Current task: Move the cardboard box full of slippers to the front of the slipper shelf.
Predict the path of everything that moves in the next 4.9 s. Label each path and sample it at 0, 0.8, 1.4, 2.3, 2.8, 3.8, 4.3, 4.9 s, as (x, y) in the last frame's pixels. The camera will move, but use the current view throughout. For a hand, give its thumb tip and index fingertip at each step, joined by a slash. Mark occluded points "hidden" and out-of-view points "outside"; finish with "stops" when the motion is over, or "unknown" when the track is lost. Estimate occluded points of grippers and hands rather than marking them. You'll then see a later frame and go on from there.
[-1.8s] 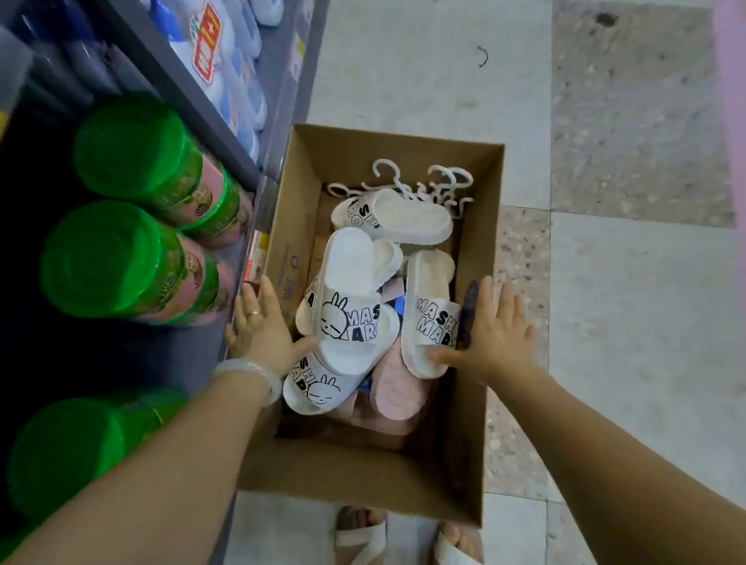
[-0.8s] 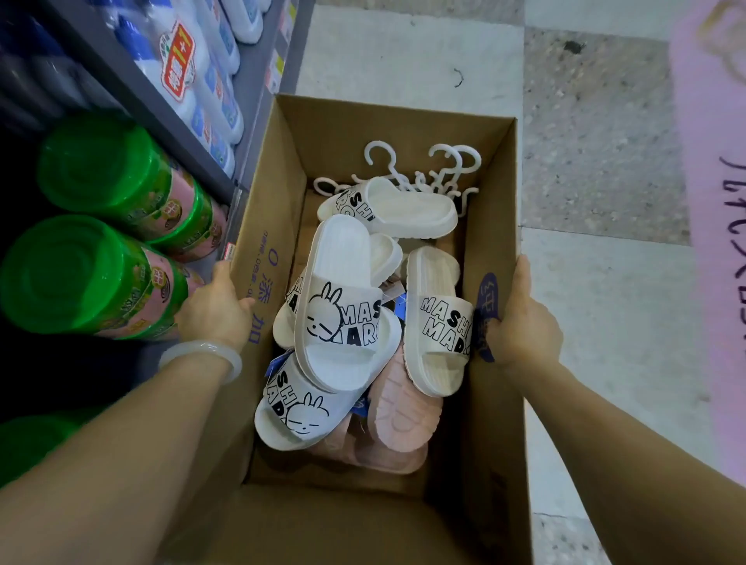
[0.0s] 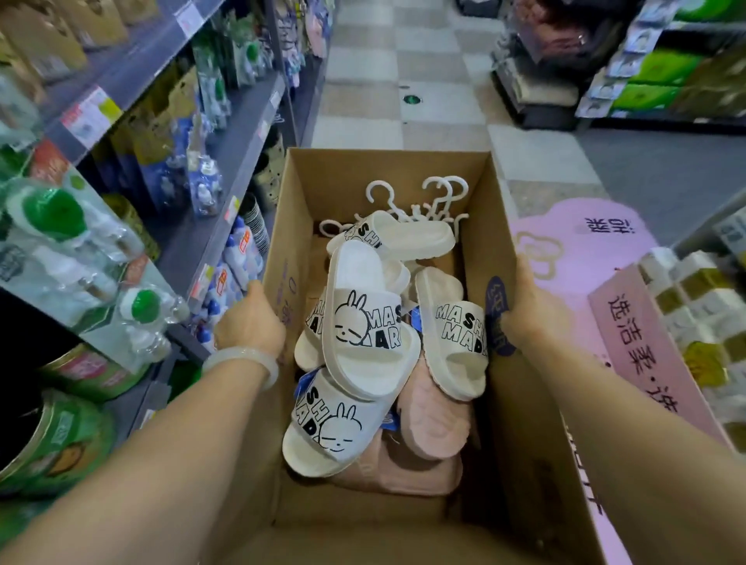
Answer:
cardboard box: (390, 367) (416, 142) (417, 40) outside outside outside outside outside
left hand: (263, 313)/(253, 293) (311, 89)/(306, 79) (345, 1)/outside outside outside outside outside outside
right hand: (515, 308)/(522, 254) (516, 97)/(528, 57) (486, 2)/outside outside outside outside outside outside

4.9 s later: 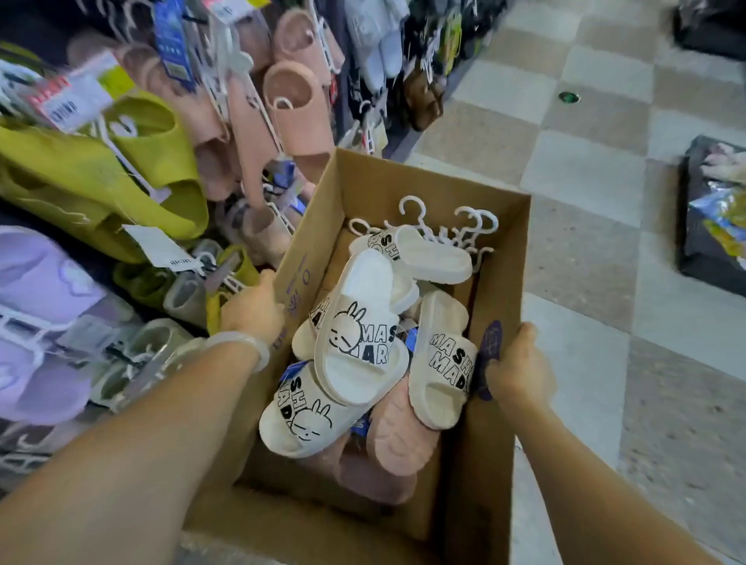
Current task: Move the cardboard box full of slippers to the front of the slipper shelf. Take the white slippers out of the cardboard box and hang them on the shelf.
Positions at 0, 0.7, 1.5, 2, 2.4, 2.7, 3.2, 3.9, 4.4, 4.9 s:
cardboard box: (375, 361) (354, 362) (348, 369) stops
left hand: (281, 299)/(269, 286) (303, 339)/(294, 330) (292, 357)/(292, 347) (300, 366)/(283, 352) (329, 408)/(312, 395) (332, 413)/(311, 404) (361, 381)/(343, 386) (361, 380)/(350, 385) (364, 376)/(354, 383) (355, 364)/(333, 389)
right hand: (504, 361)/(520, 338) (419, 373)/(429, 363) unknown

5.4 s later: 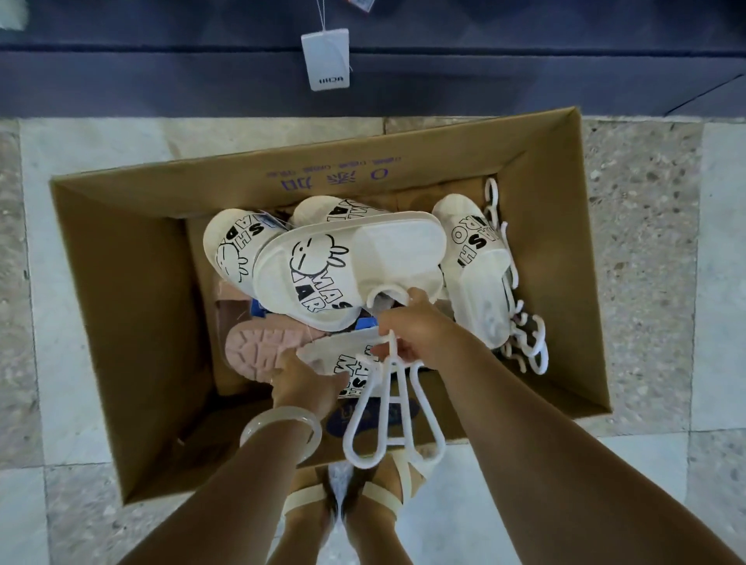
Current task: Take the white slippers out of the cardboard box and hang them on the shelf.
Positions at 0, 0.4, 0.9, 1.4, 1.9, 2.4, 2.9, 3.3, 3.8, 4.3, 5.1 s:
white slipper with rabbit print: (346, 266) (346, 266) (346, 266) (362, 255) (355, 228) hidden hidden hidden hidden hidden hidden
white slipper with rabbit print: (356, 355) (357, 351) (313, 352) (320, 348) (311, 339) (287, 299) hidden hidden hidden hidden hidden
white plastic slipper hanger: (393, 390) (384, 396) (380, 400) (389, 397) (382, 400) hidden hidden hidden hidden hidden hidden
left hand: (345, 371)/(296, 352) (351, 365)/(305, 331) (272, 302)/(271, 285) (333, 279)/(323, 289) (318, 213)/(321, 237) unknown
right hand: (378, 331)/(390, 293) (369, 338)/(409, 288) (346, 330)/(348, 269) (356, 338)/(347, 294) (395, 267)/(377, 298) unknown

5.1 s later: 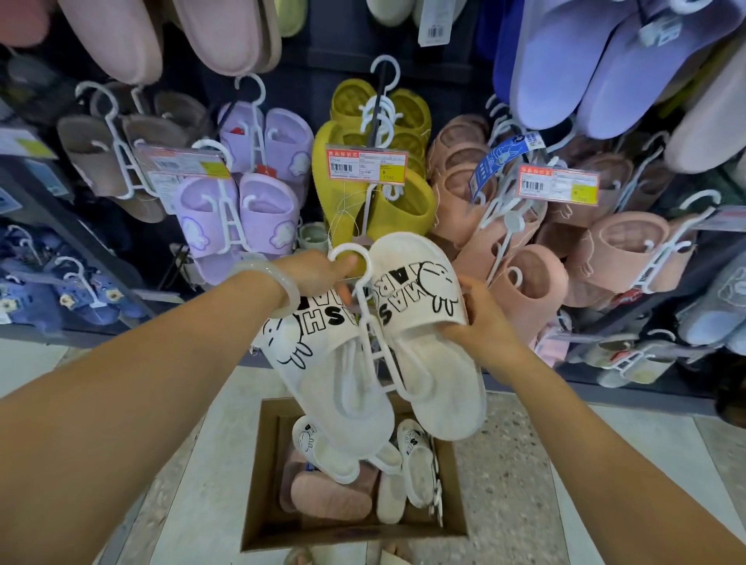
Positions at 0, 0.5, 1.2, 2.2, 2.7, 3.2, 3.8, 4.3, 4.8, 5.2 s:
white slipper with rabbit print: (427, 332) (448, 353) (456, 356) (482, 296) (461, 258) (417, 252) (481, 153) (528, 71) (591, 38) outside
white slipper with rabbit print: (330, 363) (353, 359) (361, 348) (380, 286) (349, 250) (305, 245) (358, 155) (393, 83) (390, 69) outside
white plastic slipper hanger: (373, 332) (393, 329) (413, 324) (439, 247) (409, 211) (367, 198) (418, 98) (454, 18) outside outside
left hand: (355, 254)/(347, 298) (385, 233)/(370, 288) (426, 230)/(387, 264) (458, 204)/(431, 192) (430, 167)/(417, 128) (388, 148)/(382, 142) (441, 32)/(432, 48) outside outside unknown
right hand: (433, 323)/(444, 276) (482, 390)/(442, 304) (410, 254)/(404, 253) (453, 145)/(455, 170) (416, 102)/(430, 134) (373, 88)/(387, 121) outside/(455, 1) outside outside unknown

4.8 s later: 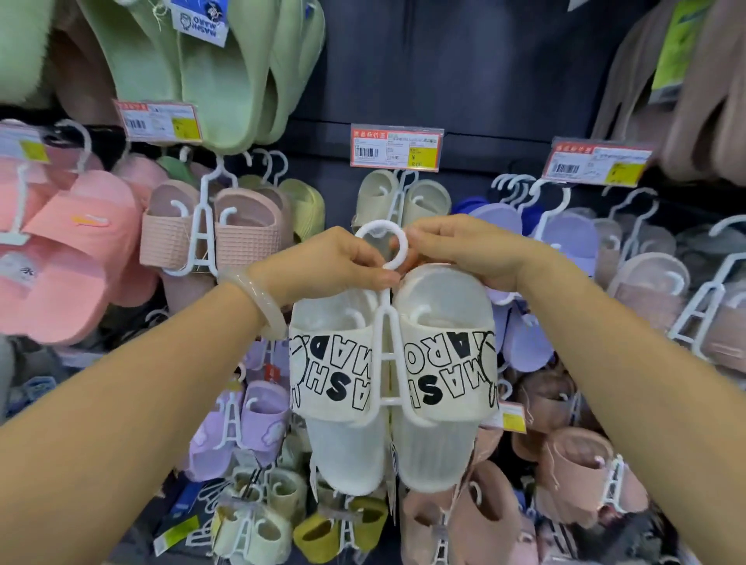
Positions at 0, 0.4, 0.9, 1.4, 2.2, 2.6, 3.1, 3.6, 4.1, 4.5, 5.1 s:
white slipper with rabbit print: (443, 375) (459, 339) (470, 248) (515, 163) (493, 35) outside (459, 13) (468, 21) (453, 26) (447, 19) (441, 42)
white slipper with rabbit print: (338, 384) (333, 338) (332, 227) (366, 141) (363, 29) outside (343, 9) (351, 24) (361, 23) (370, 18) (375, 39)
white plastic slipper hanger: (387, 332) (395, 282) (417, 153) (466, 59) outside outside outside outside outside outside outside
left hand: (400, 281)/(389, 292) (414, 209)/(391, 225) (268, 163)/(316, 210) (379, 156)/(373, 149) outside outside outside outside/(331, 16) (387, 26)/(319, 4) (402, 51)/outside (391, 100)/(382, 22)
right hand: (393, 243)/(392, 259) (391, 170)/(401, 202) (440, 15)/(442, 65) outside outside outside outside outside outside (417, 55)/outside (412, 108)/(407, 42)

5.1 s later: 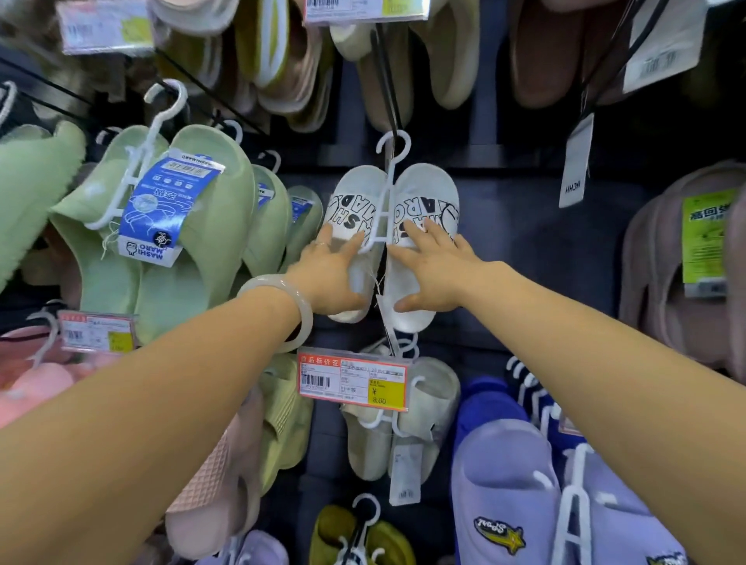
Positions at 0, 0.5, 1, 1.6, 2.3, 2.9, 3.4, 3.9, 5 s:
white slipper with rabbit print: (420, 242) (423, 245) (399, 242) hidden hidden hidden hidden hidden hidden
white slipper with rabbit print: (352, 239) (357, 245) (326, 242) hidden hidden hidden hidden hidden hidden
white plastic slipper hanger: (385, 200) (386, 202) (363, 198) hidden hidden hidden hidden hidden hidden
left hand: (370, 294)/(361, 223) (360, 301)/(352, 230) (325, 319)/(313, 221) outside outside outside outside outside outside
right hand: (393, 304)/(387, 239) (402, 303)/(398, 235) (342, 314)/(353, 224) outside outside unknown

